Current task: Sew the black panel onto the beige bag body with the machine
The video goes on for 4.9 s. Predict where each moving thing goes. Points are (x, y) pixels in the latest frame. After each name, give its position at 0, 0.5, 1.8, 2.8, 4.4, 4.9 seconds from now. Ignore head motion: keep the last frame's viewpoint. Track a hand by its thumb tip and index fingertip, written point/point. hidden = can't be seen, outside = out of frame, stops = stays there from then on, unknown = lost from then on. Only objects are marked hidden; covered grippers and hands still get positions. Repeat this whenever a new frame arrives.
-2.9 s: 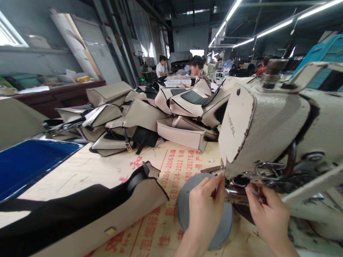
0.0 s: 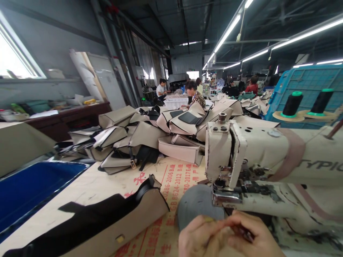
beige bag body with black panel: (102, 225) (102, 225) (102, 225) (102, 225) (98, 233) outside
pink thread snips: (248, 235) (241, 203) (225, 202) hidden (282, 205) (282, 205)
left hand: (226, 234)/(229, 229) (209, 195)/(205, 192) (208, 196)/(210, 188) (200, 197)/(201, 204) outside/(86, 242) unknown
right hand: (230, 238)/(226, 233) (228, 196)/(229, 202) (225, 197)/(223, 194) unknown

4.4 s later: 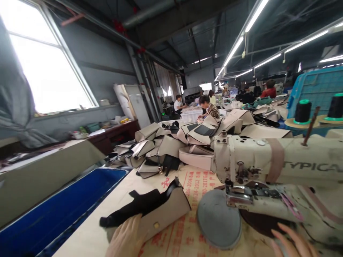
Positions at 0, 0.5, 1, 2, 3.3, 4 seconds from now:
beige bag body with black panel: (146, 213) outside outside (225, 228) (228, 232) (227, 234)

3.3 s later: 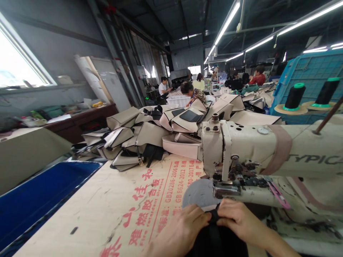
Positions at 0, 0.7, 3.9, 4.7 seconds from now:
beige bag body with black panel: (213, 236) (213, 239) (171, 206) (171, 207)
left hand: (206, 226)/(214, 223) (206, 210)/(209, 214) (209, 180)/(207, 191) (208, 181)/(207, 191)
right hand: (216, 223)/(221, 228) (216, 212)/(210, 214) (218, 188)/(213, 191) (216, 187)/(219, 200)

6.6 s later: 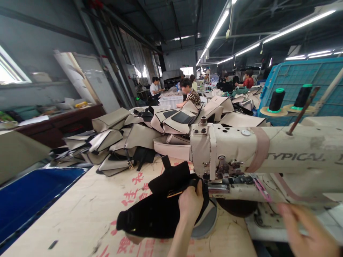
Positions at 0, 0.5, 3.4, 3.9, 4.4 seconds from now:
beige bag body with black panel: (162, 211) (161, 209) (162, 193) (162, 195) (133, 207)
left hand: (200, 182)/(198, 194) (200, 182)/(198, 194) (197, 176)/(196, 182) (192, 176)/(192, 183) (164, 191)/(163, 196)
right hand: (280, 210)/(279, 203) (207, 187)/(207, 197) unknown

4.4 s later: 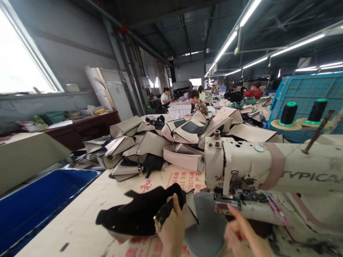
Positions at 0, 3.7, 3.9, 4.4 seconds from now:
beige bag body with black panel: (146, 213) outside outside (212, 252)
left hand: (176, 200)/(174, 205) outside/(196, 236) (195, 229)/(206, 218) (207, 237)/(215, 230)
right hand: (231, 229)/(230, 208) (225, 246)/(213, 224) (229, 242)/(218, 223) (225, 237)/(215, 225)

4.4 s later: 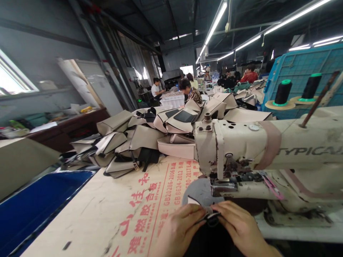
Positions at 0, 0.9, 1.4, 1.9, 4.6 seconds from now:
beige bag body with black panel: (209, 236) (208, 231) (205, 231) (209, 238) (182, 218)
left hand: (203, 223)/(210, 215) (198, 226)/(210, 214) (198, 212)/(207, 207) (201, 211)/(211, 211) (207, 184)/(204, 191)
right hand: (221, 219)/(211, 210) (217, 219)/(215, 226) (218, 217)/(206, 210) (216, 213)/(206, 207) (214, 189)/(208, 190)

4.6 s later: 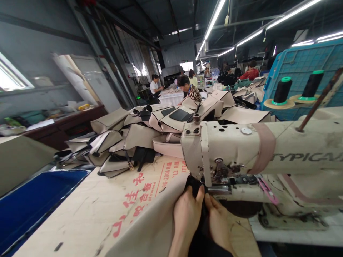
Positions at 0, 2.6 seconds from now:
right hand: (206, 194)/(200, 194) (257, 216)/(251, 213)

